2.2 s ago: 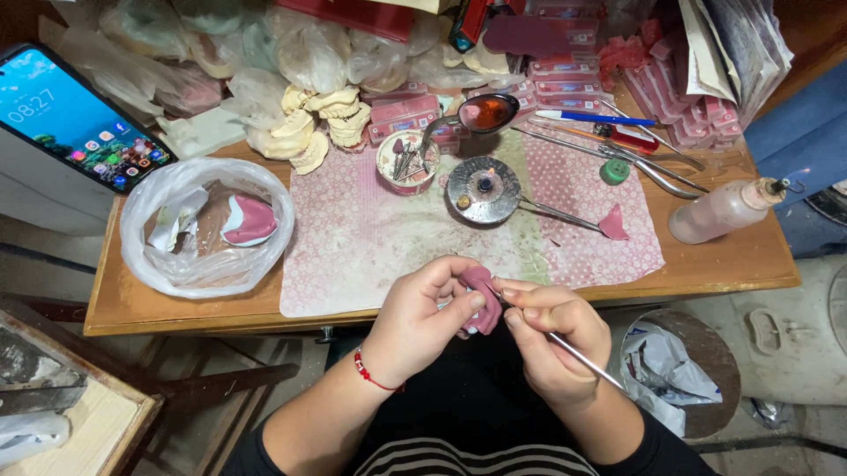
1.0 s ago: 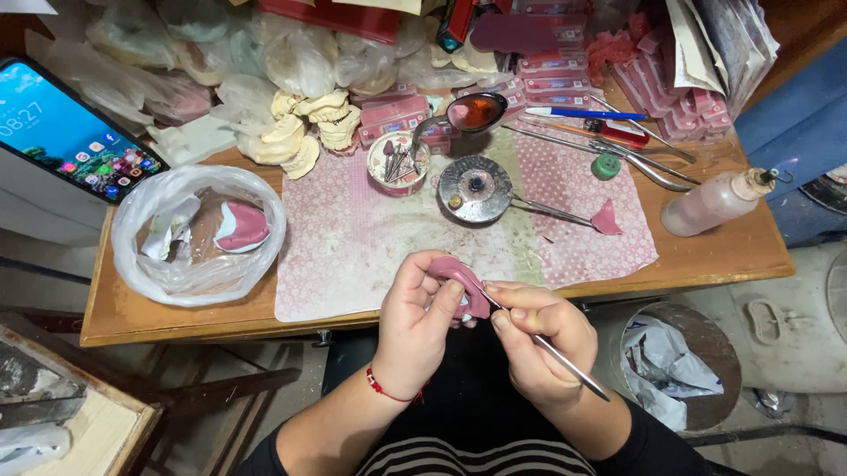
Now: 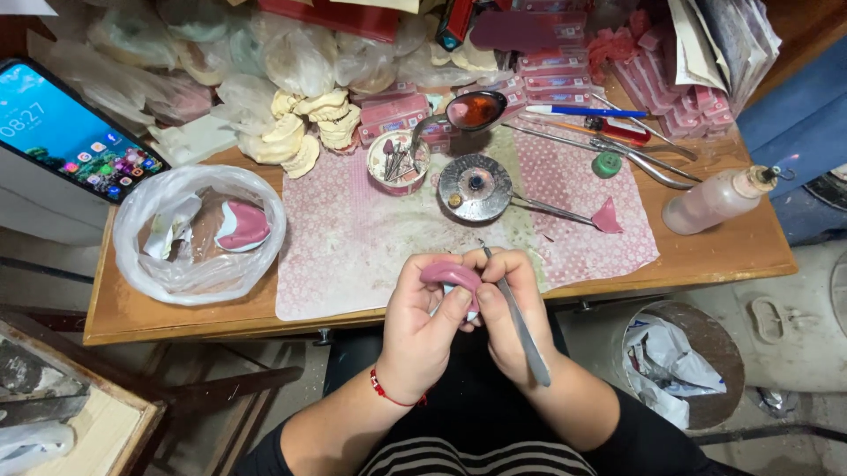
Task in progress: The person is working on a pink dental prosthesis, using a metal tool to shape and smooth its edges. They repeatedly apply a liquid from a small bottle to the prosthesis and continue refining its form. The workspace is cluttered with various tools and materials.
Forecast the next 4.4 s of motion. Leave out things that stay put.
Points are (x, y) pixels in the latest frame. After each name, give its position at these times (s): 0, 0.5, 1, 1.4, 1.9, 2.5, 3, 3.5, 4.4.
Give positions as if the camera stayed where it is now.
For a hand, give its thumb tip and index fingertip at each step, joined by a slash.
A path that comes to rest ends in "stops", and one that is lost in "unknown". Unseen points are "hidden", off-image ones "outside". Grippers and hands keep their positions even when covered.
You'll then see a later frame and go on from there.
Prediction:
pink wax dental prosthesis on pale blue cast: (453, 282) (450, 284) (439, 280) (438, 282) (437, 282) (430, 281) (427, 279) (420, 277) (449, 319)
flat metal wax carving knife: (517, 317) (515, 326) (568, 319) (551, 333) (537, 335) (521, 338) (515, 345) (507, 350) (564, 299)
left hand: (465, 292)/(456, 269) (459, 293)/(454, 267) (443, 281)/(436, 256) (444, 287)/(435, 259) (447, 289)/(436, 264) (434, 283)/(423, 260) (429, 279)/(417, 258) (420, 277)/(411, 254) (459, 328)/(468, 302)
right hand: (484, 292)/(488, 282) (484, 304)/(494, 291) (510, 295)/(505, 291) (492, 308)/(513, 307) (482, 312)/(504, 315) (476, 311)/(495, 323) (475, 318)/(494, 328) (470, 325)/(488, 332) (487, 285)/(533, 282)

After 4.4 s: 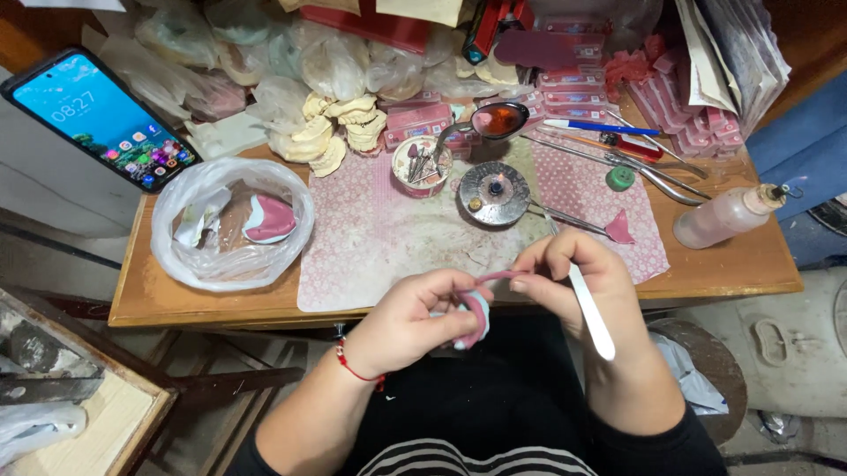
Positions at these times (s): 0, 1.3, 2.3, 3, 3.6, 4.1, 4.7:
pink wax dental prosthesis on pale blue cast: (471, 315) (463, 275) (464, 256) (452, 248) (453, 247) (457, 251) (455, 258)
flat metal wax carving knife: (585, 299) (561, 318) (733, 256) (547, 326) (594, 334) (740, 255) (565, 327)
translucent plastic torch bottle with nozzle: (725, 217) (725, 217) (729, 214) (508, 290) (558, 284) (718, 216) (710, 215)
curved pink wax strip: (496, 276) (504, 296) (608, 256) stops
left hand: (481, 324)/(489, 299) (482, 307)/(465, 232) (485, 293)/(463, 232) (460, 266)/(442, 213) (463, 272)/(444, 215) (483, 283)/(452, 227) (479, 277)/(452, 230)
right hand: (510, 283)/(555, 281) (501, 299)/(542, 317) (693, 219)/(753, 236) (495, 318)/(546, 317) (544, 309)/(591, 303) (700, 224)/(758, 237) (515, 300)/(514, 285)

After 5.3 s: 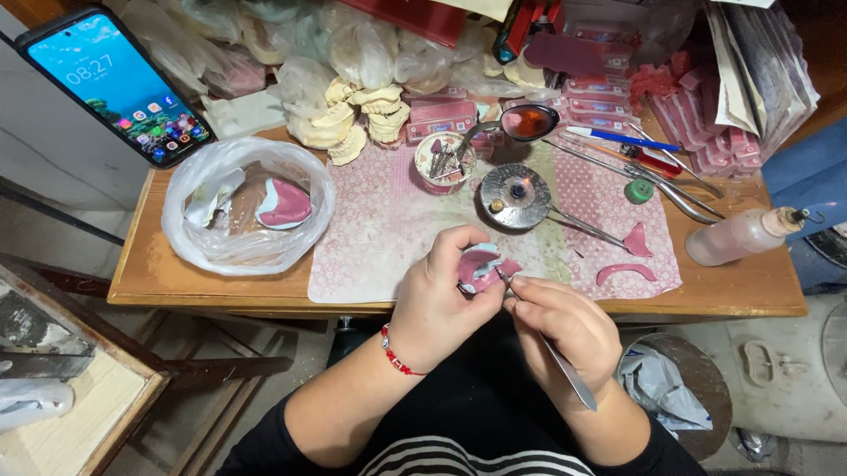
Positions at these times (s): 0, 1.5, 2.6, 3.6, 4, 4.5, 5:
pink wax dental prosthesis on pale blue cast: (482, 268) (468, 270) (496, 294) (488, 291) (489, 286) (496, 275) (502, 274)
flat metal wax carving knife: (551, 346) (556, 345) (577, 332) (575, 331) (557, 329) (533, 341) (552, 331)
left hand: (492, 282)/(478, 236) (497, 289)/(464, 246) (516, 311)/(499, 272) (486, 276)/(490, 267) (489, 273)/(489, 263) (494, 265)/(488, 255) (491, 259)/(485, 250)
right hand: (511, 312)/(515, 308) (516, 318)/(534, 330) (539, 274)/(570, 306) (506, 326)/(552, 327) (513, 315)/(540, 326) (500, 306)/(519, 331) (494, 309)/(544, 315)

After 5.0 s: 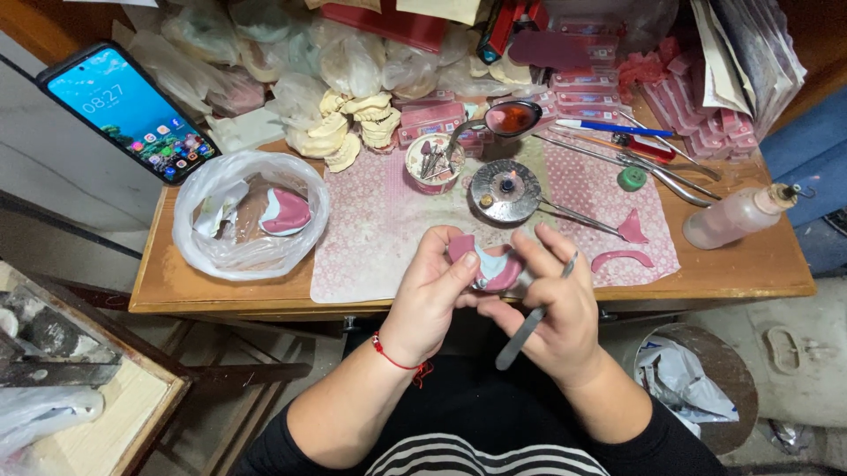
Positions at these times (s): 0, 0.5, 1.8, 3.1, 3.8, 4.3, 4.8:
pink wax dental prosthesis on pale blue cast: (487, 266) (494, 269) (507, 245) (501, 266) stops
flat metal wax carving knife: (536, 317) (561, 319) (588, 328) (753, 262) (594, 320) (566, 321) (564, 321)
translucent plastic torch bottle with nozzle: (736, 217) (736, 217) (553, 278) (743, 218) stops
left hand: (474, 252)/(470, 244) (501, 293)/(494, 238) (508, 269)/(476, 229) (510, 268)/(523, 248) (505, 256)/(505, 250) (499, 257)/(495, 253) (496, 259)/(499, 248)
right hand: (480, 300)/(528, 302) (498, 305)/(548, 302) (541, 301)/(590, 309) (723, 226)/(774, 244) (557, 289)/(560, 275) (528, 288)/(551, 296) (527, 287)/(549, 300)

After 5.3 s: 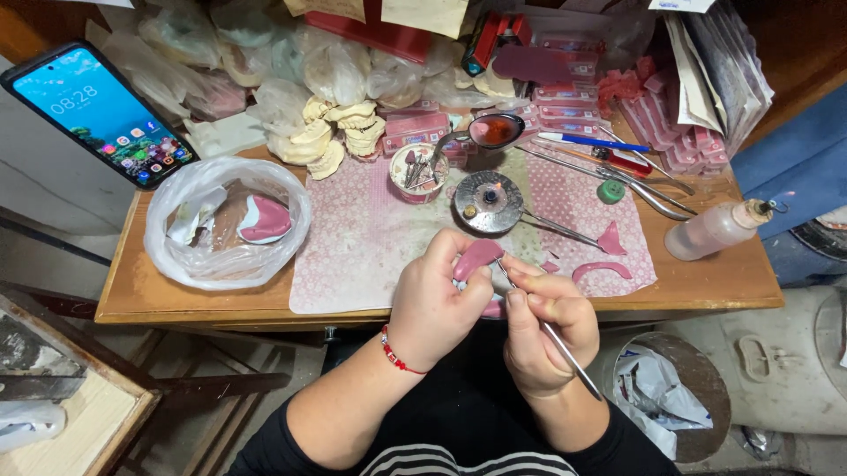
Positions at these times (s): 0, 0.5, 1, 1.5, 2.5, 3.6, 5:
pink wax dental prosthesis on pale blue cast: (482, 272) (470, 270) (481, 260) (479, 259) (472, 257) (471, 294) (464, 300)
flat metal wax carving knife: (551, 332) (596, 324) (638, 317) (553, 331) (573, 334) (580, 336) (544, 339)
translucent plastic torch bottle with nozzle: (715, 230) (715, 230) (605, 274) (514, 294) (535, 296) (696, 231) (696, 231)
left hand: (478, 272)/(479, 258) (473, 279)/(471, 265) (481, 277)/(463, 214) (471, 274)/(453, 210) (474, 272)/(447, 204) (493, 309)/(482, 281) (490, 321)/(481, 299)
right hand: (514, 296)/(534, 313) (764, 256)/(786, 276) (586, 299)/(635, 297) (503, 322)/(550, 324) (528, 321)/(567, 325) (540, 319)/(535, 303) (495, 325)/(515, 332)

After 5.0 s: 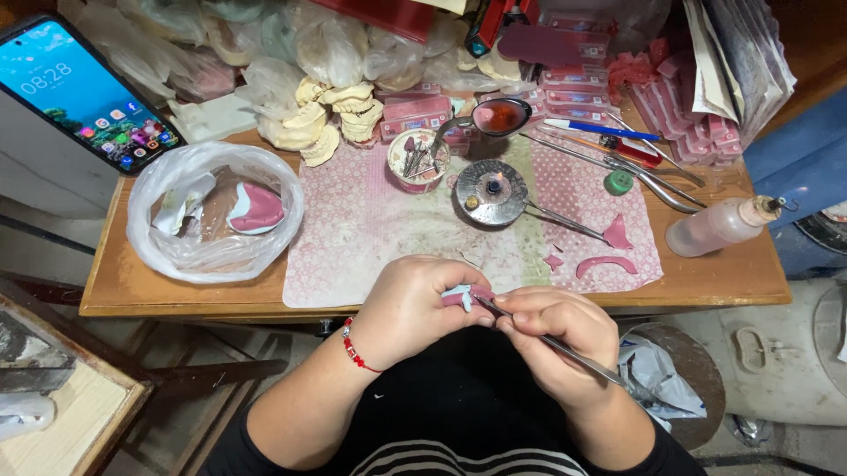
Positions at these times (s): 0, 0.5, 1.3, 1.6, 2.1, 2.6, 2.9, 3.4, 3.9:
pink wax dental prosthesis on pale blue cast: (467, 297) (466, 293) (463, 281) (464, 277) (464, 284) (462, 283) (463, 282) (459, 286) (467, 290)
flat metal wax carving knife: (552, 341) (552, 342) (544, 343) (588, 344) (535, 359) (527, 348) (528, 346) (583, 324) (572, 341)
left hand: (494, 320)/(485, 296) (492, 313)/(484, 292) (476, 290)/(465, 271) (474, 288)/(470, 269) (474, 286)/(470, 268) (470, 286)/(466, 269) (471, 283)/(469, 269) (471, 278)/(476, 269) (476, 292)/(472, 270)
right hand: (500, 325)/(522, 334) (504, 322)/(526, 335) (503, 317)/(512, 322) (538, 314)/(561, 322) (491, 324)/(510, 335) (488, 318)/(507, 331) (491, 316)/(507, 326) (551, 286)/(545, 257) (517, 271)/(551, 299)

